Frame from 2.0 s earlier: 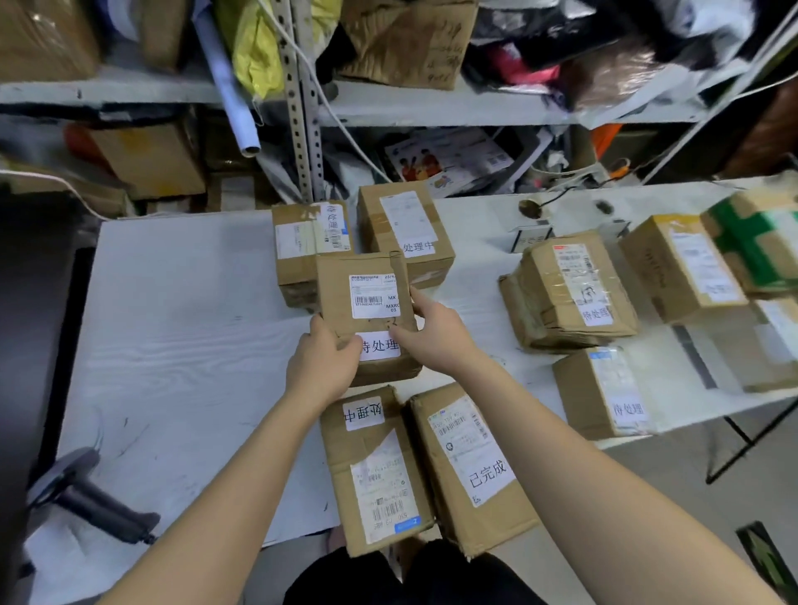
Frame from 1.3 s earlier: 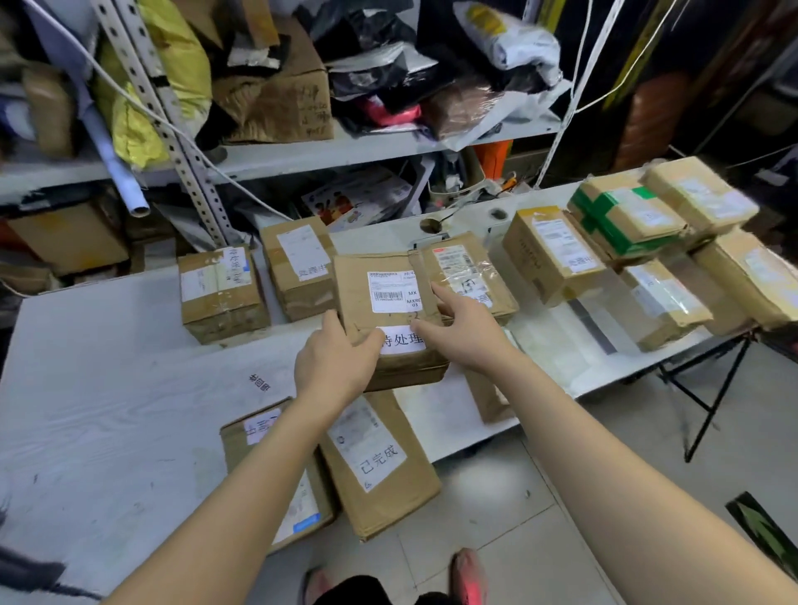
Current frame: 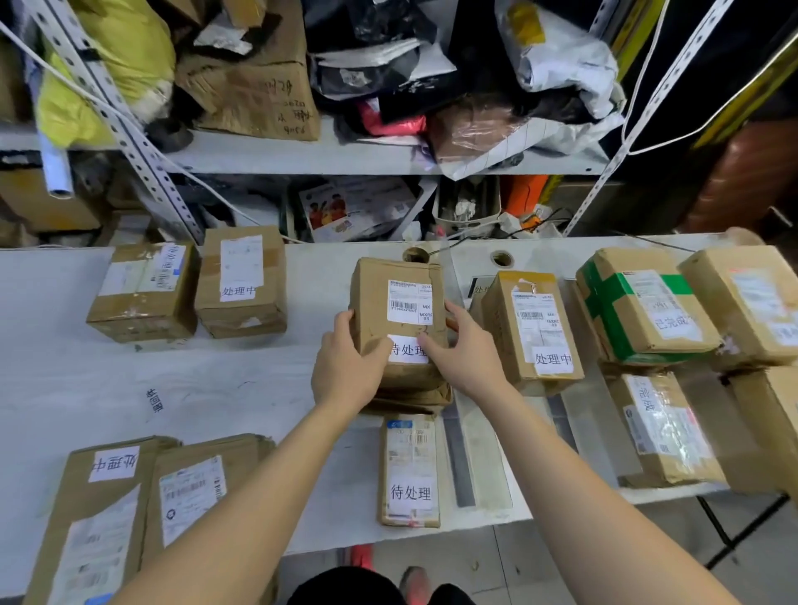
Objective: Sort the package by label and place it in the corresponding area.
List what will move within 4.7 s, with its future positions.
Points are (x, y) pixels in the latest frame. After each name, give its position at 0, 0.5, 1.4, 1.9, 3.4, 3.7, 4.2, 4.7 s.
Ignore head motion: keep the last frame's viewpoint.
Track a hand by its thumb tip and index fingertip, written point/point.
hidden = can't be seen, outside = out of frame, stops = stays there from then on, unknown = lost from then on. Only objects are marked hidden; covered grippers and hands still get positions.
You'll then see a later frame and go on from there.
large brown box labeled 已完成: (206, 499) (206, 499) (206, 499) (227, 520) (338, 401) (487, 355) (643, 377) (716, 422)
left hand: (385, 336)/(352, 312) (329, 352)/(285, 317) (54, 489)/(30, 449) (161, 547)/(162, 507) (345, 407)/(332, 369) (510, 337)/(489, 306) (716, 357)/(672, 330) outside/(769, 399)
right hand: (422, 335)/(445, 298) (405, 340)/(407, 292) (169, 474)/(184, 416) (203, 533)/(262, 465) (378, 421)/(393, 376) (544, 378)/(561, 350) (743, 403)/(741, 374) outside/(797, 400)

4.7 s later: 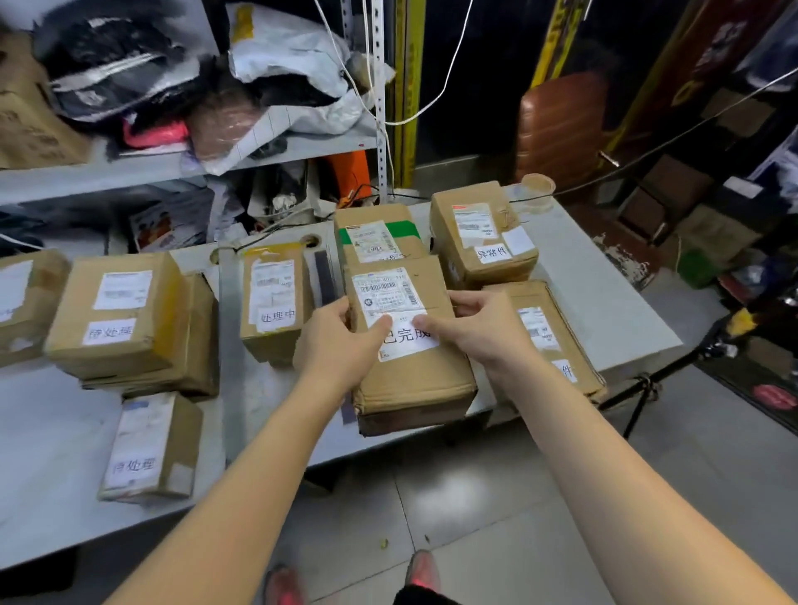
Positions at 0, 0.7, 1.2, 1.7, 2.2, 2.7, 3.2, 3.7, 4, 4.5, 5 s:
large brown box labeled 已完成: (407, 341) (412, 339) (414, 343) (422, 334) stops
left hand: (391, 314)/(379, 305) (409, 316)/(387, 306) (402, 322)/(375, 312) (336, 328)/(314, 297) (37, 347)/(6, 304) outside outside outside outside outside outside
right hand: (414, 325)/(429, 303) (420, 324)/(432, 304) (427, 325)/(444, 302) (386, 290)/(401, 258) (143, 322)/(156, 267) outside outside outside outside outside outside

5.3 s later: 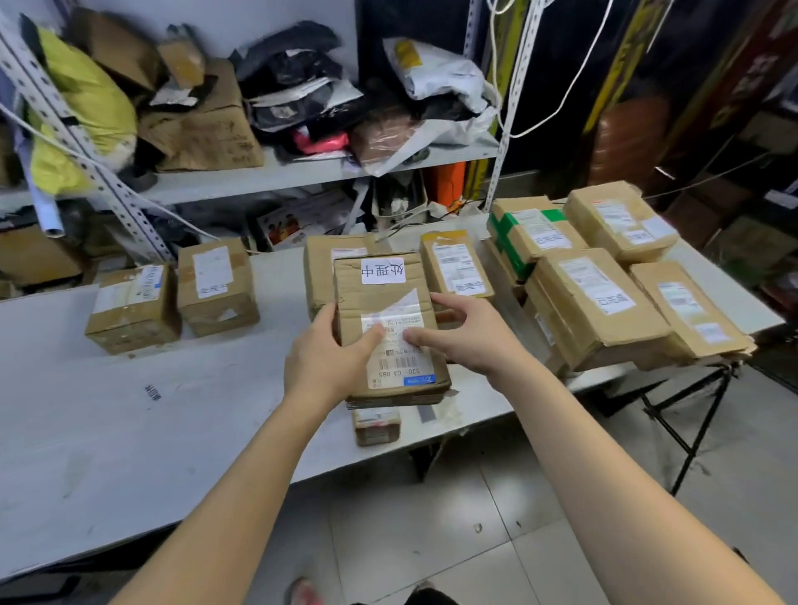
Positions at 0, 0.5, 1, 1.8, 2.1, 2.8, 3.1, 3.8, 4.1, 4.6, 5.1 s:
flat brown 处理中 box with torn blue-cornered label: (389, 328) (499, 355) (491, 368) (471, 380) (478, 376) (489, 378) stops
brown 处理中 box with long white label: (217, 286) (217, 286) (217, 286) (217, 286) (217, 286) (217, 286) (217, 286) (217, 286) (217, 278) (223, 283) (212, 229)
left hand: (386, 321)/(365, 305) (523, 359)/(479, 331) (506, 372)/(478, 356) (487, 390)/(458, 371) (498, 381)/(469, 368) (331, 311)/(294, 286) (199, 319)/(165, 289) (159, 296)/(141, 282) (190, 284)/(184, 276) (196, 287)/(194, 278) (184, 233)/(165, 217)
right hand: (412, 336)/(423, 305) (514, 353)/(532, 321) (520, 375)/(520, 344) (499, 384)/(502, 354) (504, 375)/(502, 342) (383, 295)/(374, 252) (279, 290)/(275, 245) (218, 273)/(224, 251) (220, 278)/(239, 259) (213, 286)/(227, 272) (200, 238)/(218, 223)

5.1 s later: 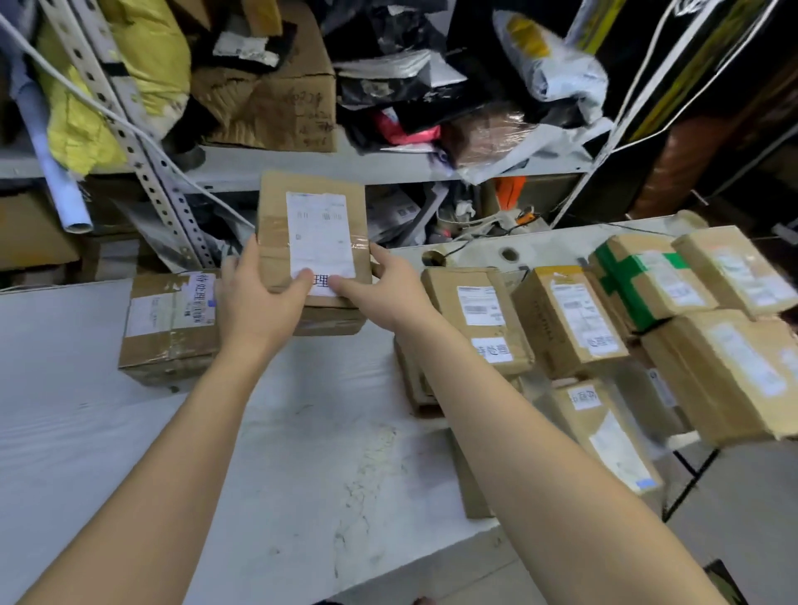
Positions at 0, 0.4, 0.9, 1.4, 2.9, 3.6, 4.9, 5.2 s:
brown 处理中 box with long white label: (313, 250) (435, 265) (616, 325) (693, 413) (636, 418) stops
small clear-taped brown box labeled 待处理: (172, 327) (172, 327) (172, 327) (172, 327) (172, 327) (172, 327) (186, 313) (210, 310)
left hand: (305, 268)/(269, 236) (459, 303)/(401, 252) (676, 376)/(626, 316) (769, 461)/(675, 386) (625, 445)/(578, 401) (230, 438)/(177, 373) (169, 336)/(151, 316) (190, 333)/(176, 306)
right hand: (331, 279)/(344, 253) (496, 323)/(492, 286) (714, 376)/(707, 325) (787, 450)/(773, 404) (674, 423)/(667, 373) (345, 389)/(340, 325) (187, 345)/(206, 330) (201, 337)/(227, 324)

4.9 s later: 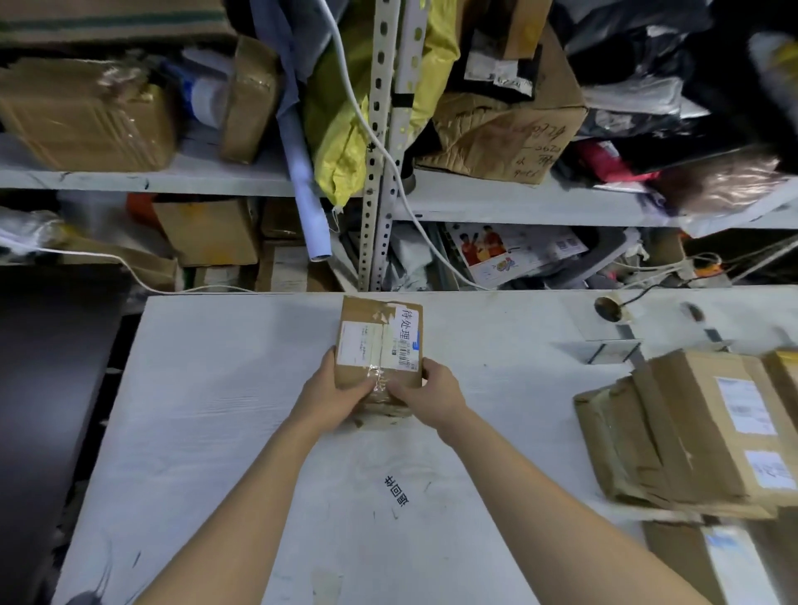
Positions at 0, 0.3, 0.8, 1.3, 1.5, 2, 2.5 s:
small clear-taped brown box labeled 待处理: (379, 347) (416, 353) (535, 376) outside outside outside outside
left hand: (379, 377)/(350, 347) (412, 384)/(390, 347) (562, 427)/(529, 380) outside outside outside outside
right hand: (392, 388)/(402, 371) (424, 391)/(438, 374) (591, 442)/(587, 414) outside outside outside outside

